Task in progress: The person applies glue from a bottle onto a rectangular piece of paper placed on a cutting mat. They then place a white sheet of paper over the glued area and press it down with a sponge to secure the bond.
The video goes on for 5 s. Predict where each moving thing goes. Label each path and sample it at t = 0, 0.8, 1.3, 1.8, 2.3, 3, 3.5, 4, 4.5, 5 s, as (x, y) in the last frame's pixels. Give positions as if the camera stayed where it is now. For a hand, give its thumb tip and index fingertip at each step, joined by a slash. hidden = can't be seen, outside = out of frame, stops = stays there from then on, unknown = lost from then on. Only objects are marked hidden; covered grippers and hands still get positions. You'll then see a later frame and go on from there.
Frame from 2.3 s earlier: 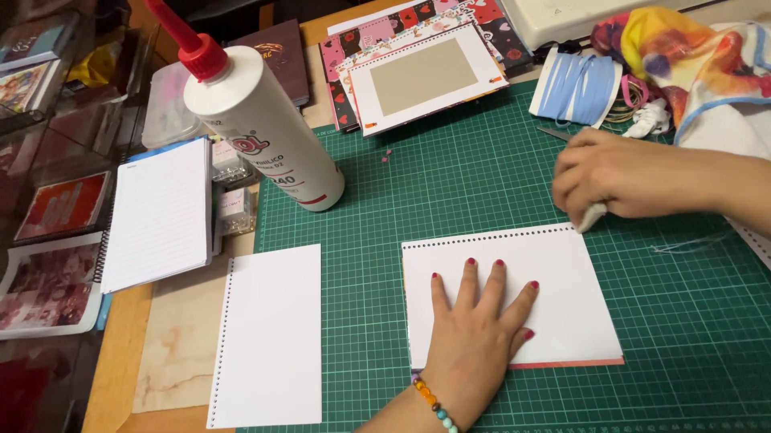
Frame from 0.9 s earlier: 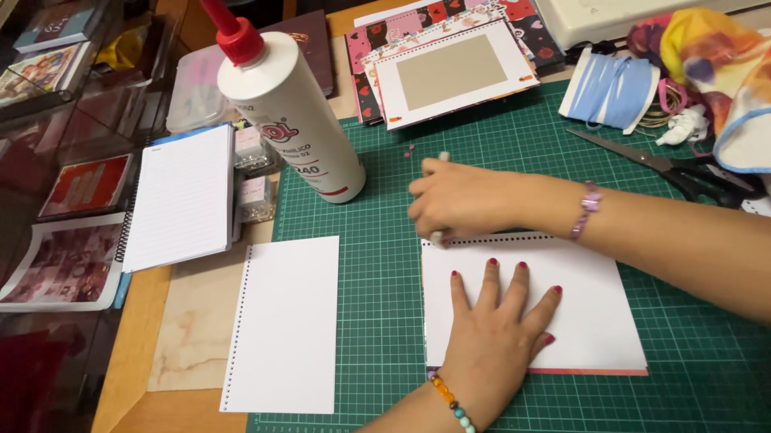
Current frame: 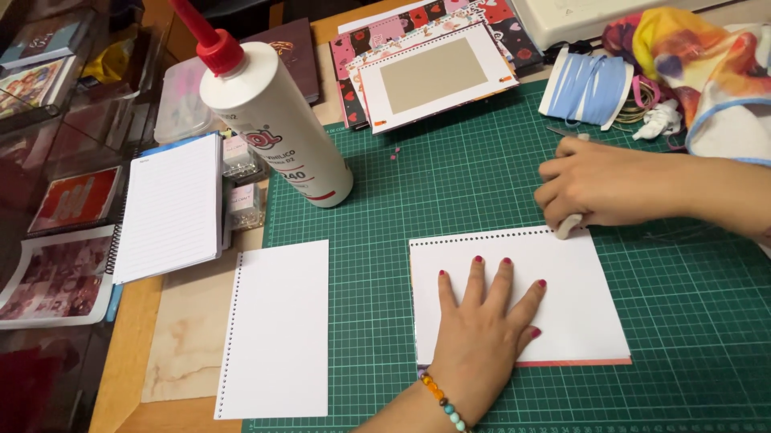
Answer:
flat beige sponge pad: (569, 221) (615, 179) (573, 179) (547, 268) (512, 239) (490, 243) (491, 242) (448, 246) (453, 253) (446, 288)
left hand: (539, 333)/(542, 283) (538, 329)/(541, 281) (544, 328)/(541, 280) (512, 278)/(497, 289) (457, 247)/(467, 276) (437, 253)/(450, 219) (475, 311)/(458, 261) (581, 394)/(549, 315) (567, 371)/(550, 318) (558, 361)/(551, 327)
right hand: (566, 233)/(570, 233) (602, 124)/(568, 122) (556, 149)/(539, 121) (515, 259)/(476, 219) (498, 248)/(477, 206) (513, 257)/(497, 239) (527, 260)/(497, 237) (463, 256)/(449, 239) (473, 259)/(457, 247) (471, 293)/(449, 283)

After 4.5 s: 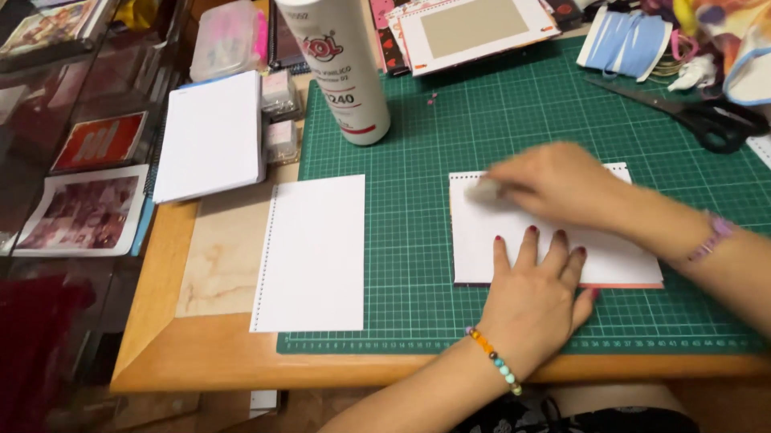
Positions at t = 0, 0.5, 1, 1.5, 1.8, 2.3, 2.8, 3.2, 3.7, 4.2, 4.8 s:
flat beige sponge pad: (485, 190) (478, 222) (467, 225) (473, 227) (490, 182) (520, 191) (543, 208) (566, 196) (570, 202) (579, 191) (587, 210)
left hand: (594, 294)/(579, 249) (585, 288)/(576, 263) (585, 289)/(581, 256) (587, 293)/(582, 250) (585, 295)/(582, 251) (584, 297)/(584, 253) (583, 296)/(582, 252) (584, 298)/(585, 253) (585, 300)/(584, 252) (598, 295)/(580, 255) (629, 315)/(601, 263)
right hand: (505, 196)/(489, 185) (502, 227)/(481, 217) (500, 223)/(467, 224) (496, 227)/(466, 224) (507, 184)/(484, 177) (533, 197)/(515, 185) (562, 215)/(545, 203) (600, 211)/(563, 185) (615, 226)/(571, 199) (616, 192)/(588, 182) (625, 215)/(600, 201)

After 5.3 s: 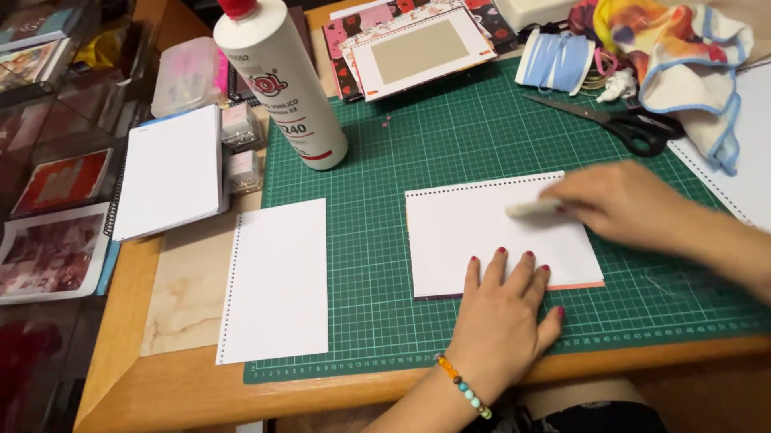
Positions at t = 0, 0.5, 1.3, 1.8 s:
flat beige sponge pad: (534, 208) (526, 187) (499, 227) (465, 243)
right hand: (565, 211)/(542, 198) (553, 191)/(535, 180) (524, 231)/(505, 219) (496, 241)/(472, 237)

